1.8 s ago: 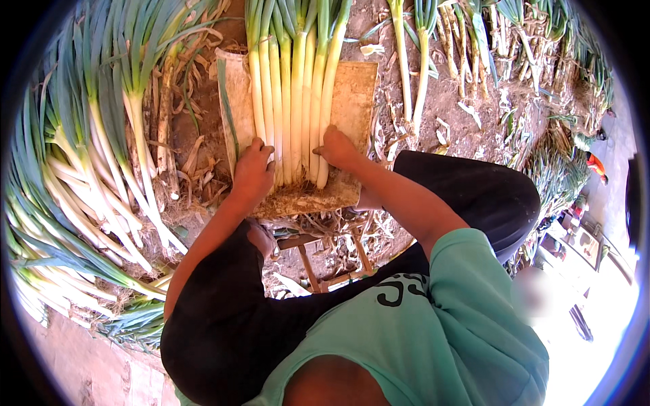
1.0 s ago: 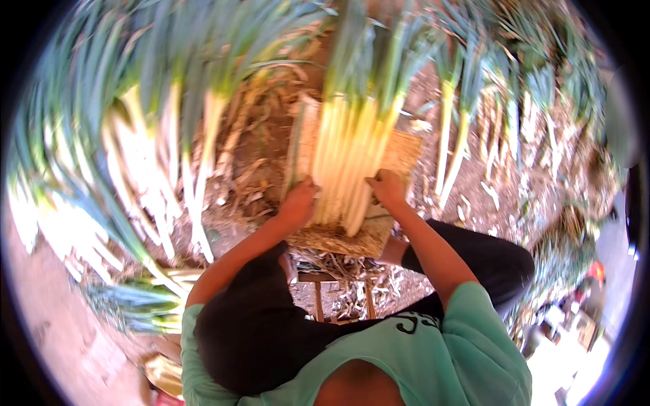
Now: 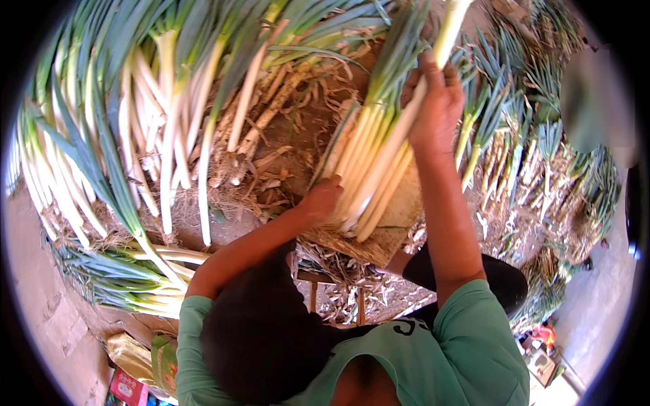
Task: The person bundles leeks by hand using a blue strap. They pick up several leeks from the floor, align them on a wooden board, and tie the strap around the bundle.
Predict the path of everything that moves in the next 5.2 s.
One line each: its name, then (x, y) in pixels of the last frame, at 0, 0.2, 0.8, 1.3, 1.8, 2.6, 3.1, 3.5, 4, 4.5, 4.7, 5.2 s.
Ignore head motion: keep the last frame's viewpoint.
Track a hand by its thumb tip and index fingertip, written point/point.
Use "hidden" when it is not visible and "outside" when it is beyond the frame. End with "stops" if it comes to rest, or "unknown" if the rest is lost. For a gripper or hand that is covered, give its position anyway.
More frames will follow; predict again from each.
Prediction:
peeled leek: (421, 91) (438, 114) (389, 123) (395, 122) stops
peeled leek: (253, 73) (253, 73) (253, 73) (253, 73) (305, 56) (412, 139) (392, 150) (386, 144) (392, 139) (379, 135) (379, 134) (393, 126)
left hand: (328, 201)/(336, 194) (330, 202)/(338, 192) (334, 204)/(346, 191) (348, 204)/(353, 185) (343, 203)/(349, 192) (332, 205)/(347, 196) (330, 206)/(347, 195) (328, 211)/(349, 201) (325, 213)/(345, 203) (328, 215)/(348, 206) (330, 218)/(346, 207) (335, 215)/(347, 207)
right hand: (429, 56)/(424, 69) (440, 91)/(439, 96) (366, 141)/(375, 146) (241, 119)/(257, 120) (301, 99)/(310, 95) (383, 184)/(384, 182) (359, 190)/(361, 201) (370, 159)/(377, 164) (383, 129)/(400, 132) (374, 127)/(394, 124) (364, 134)/(394, 123) (294, 121)/(300, 121)

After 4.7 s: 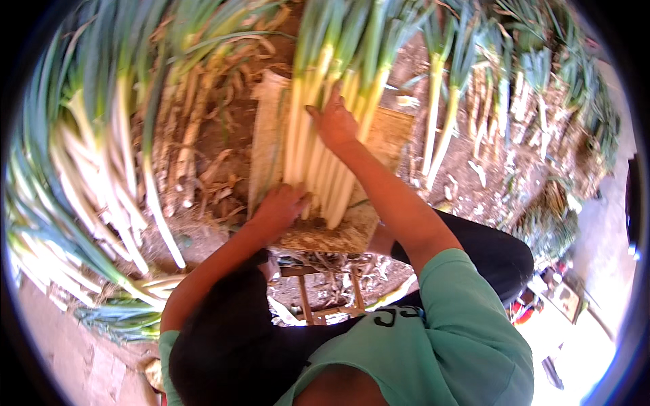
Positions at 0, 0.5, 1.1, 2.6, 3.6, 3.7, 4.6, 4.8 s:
thick peeled leek: (79, 112) (79, 112) (79, 112) (170, 154) (291, 108) (293, 99) (330, 81) (300, 106)
leek with loose outer skin: (105, 160) (105, 160) (105, 160) (105, 308) (90, 283) (92, 303) (120, 245) (120, 245)
left hand: (294, 210)/(308, 194) (299, 205)/(311, 192) (219, 200)/(220, 192) (125, 326)/(122, 304) (125, 380)/(165, 319) outside/(172, 344) (248, 212)/(246, 191) (276, 188)/(264, 160)
right hand: (307, 108)/(342, 84) (215, 127)/(225, 121) (217, 115)/(223, 112) (117, 212)/(123, 204) (320, 233)/(302, 237) (322, 214)/(303, 217) (330, 103)/(336, 96) (299, 132)/(304, 128)

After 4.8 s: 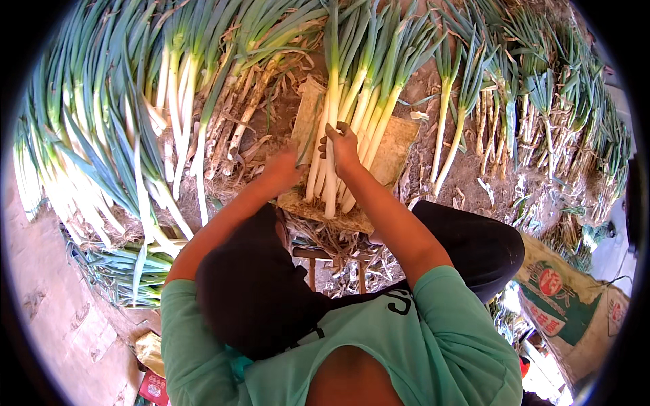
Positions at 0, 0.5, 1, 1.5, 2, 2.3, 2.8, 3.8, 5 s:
blue-green strap: (309, 137) (295, 156) (235, 172) (236, 175) (246, 158) (315, 146) (319, 149) (312, 152) (290, 124)
thick peeled leek: (332, 112) (336, 108) (319, 114) (320, 110) (323, 111) (319, 108) (321, 110) (322, 108) (325, 99)
left hand: (305, 166)/(299, 143) (301, 160)/(300, 165) (241, 164)/(255, 172) (240, 169)/(252, 177) (237, 149)/(234, 143) (311, 162)/(307, 151) (313, 164)/(308, 148) (302, 165)/(300, 168) (196, 155)/(187, 156)
right hand: (329, 125)/(333, 126) (333, 155)/(332, 160) (306, 153)/(313, 164) (305, 156)/(315, 162) (318, 169)/(316, 175) (311, 185)/(314, 182) (313, 209)/(310, 202) (321, 100)/(333, 105) (326, 90)/(326, 99)

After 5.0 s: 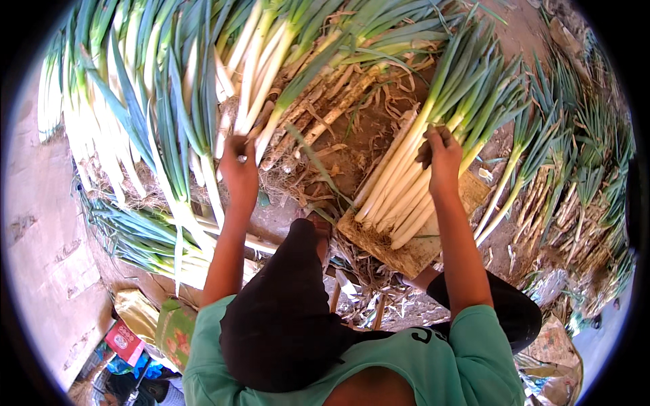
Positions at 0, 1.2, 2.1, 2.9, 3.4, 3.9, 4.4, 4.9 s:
large peeled leek: (252, 66) (304, 92) (390, 144) (423, 158) (446, 161) (405, 139) (397, 137) (396, 134)
peeled leek: (272, 73) (322, 96) (408, 149) (446, 165) stops
left hand: (255, 143)/(243, 139) (310, 95)/(300, 90) (424, 81)/(416, 77) (383, 208)/(378, 203) (390, 226)/(388, 214) (367, 210)/(363, 190) (356, 206)/(353, 191) (358, 200)/(360, 183)
right hand: (429, 126)/(423, 135) (291, 190)/(295, 186) (370, 225)/(377, 207) (415, 195)/(420, 197) (431, 159)/(433, 162) (390, 148)/(408, 149) (389, 140)/(400, 147) (388, 137)/(401, 150)

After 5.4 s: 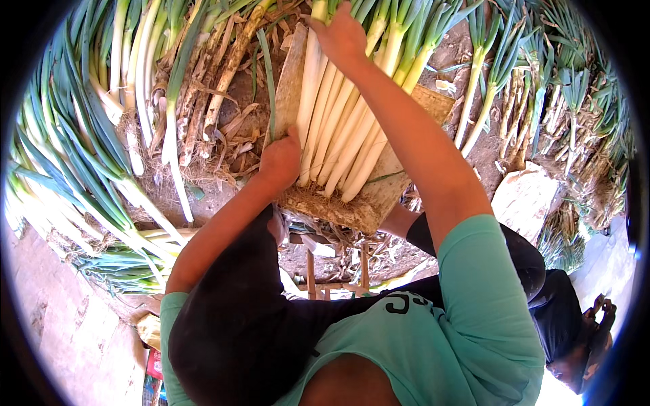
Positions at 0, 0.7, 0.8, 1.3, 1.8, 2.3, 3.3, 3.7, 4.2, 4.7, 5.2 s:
blue-green strap: (271, 91) (271, 91) (271, 91) (271, 91) (271, 91) (271, 91) (271, 91) (271, 91) (271, 91) (305, 93) (295, 116)
large peeled leek: (312, 69) (317, 68) (316, 63) (317, 54) (338, 60) (310, 57) (311, 62) (316, 53) (317, 61) (322, 66) (319, 78)
peeled leek: (382, 81) (382, 81) (382, 81) (382, 81) (382, 81) (382, 81) (382, 81) (382, 81) (380, 80) (404, 76) (403, 93)
left hand: (289, 151)/(288, 137) (291, 154)/(302, 121) (290, 154)/(301, 121) (290, 155)/(300, 122) (307, 155)/(299, 132) (310, 153)/(288, 132) (302, 149)/(287, 121) (299, 147)/(290, 123) (306, 146)/(296, 118) (299, 151)/(297, 129) (300, 159)/(288, 137)
right hand: (310, 23)/(333, 21) (304, 20)/(335, 5) (307, 22)/(335, 6) (334, 8)/(349, 9) (343, 25)/(350, 23) (308, 12)/(309, 12) (327, 33)/(350, 28) (329, 36)/(356, 27) (408, 27)/(418, 22) (411, 27)/(434, 30) (330, 20)/(352, 3)

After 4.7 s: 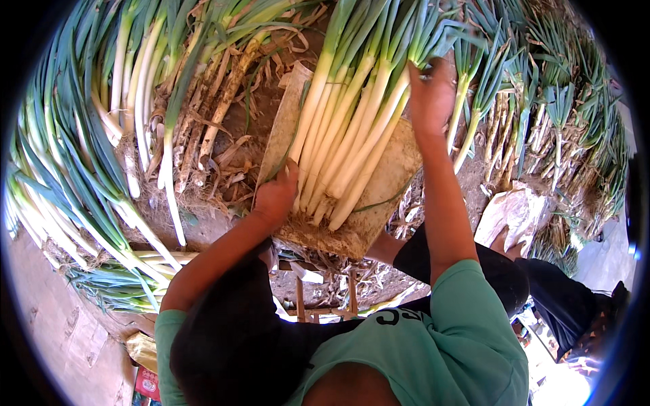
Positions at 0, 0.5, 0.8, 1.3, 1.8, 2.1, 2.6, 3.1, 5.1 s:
blue-green strap: (296, 127) (286, 148) (283, 148) (288, 156) (284, 155) (294, 144) (312, 157) (213, 162) (207, 184)
large peeled leek: (313, 99) (310, 111) (305, 114) (311, 113) stops
peeled leek: (390, 110) (390, 126) (390, 126) (390, 126) (390, 126) (390, 126) (390, 126) (385, 131) (364, 121)
thin peeled leek: (168, 162) (168, 162) (168, 162) (168, 162) (168, 162) (168, 162) (168, 162) (168, 162) (138, 154)
left hand: (289, 182)/(288, 160) (290, 189)/(279, 167) (287, 188)/(278, 169) (292, 191)/(282, 171) (280, 191)/(281, 176) (272, 186)/(277, 166) (283, 185)/(281, 182) (228, 158)/(241, 159) (130, 128)/(130, 129)
right hand: (398, 62)/(420, 63) (322, 52)/(344, 35) (322, 56)/(348, 37) (297, 116)/(308, 122) (290, 132)/(291, 135) (294, 194)/(297, 193) (291, 204)/(295, 200) (371, 135)/(387, 138) (242, 148)/(247, 148)

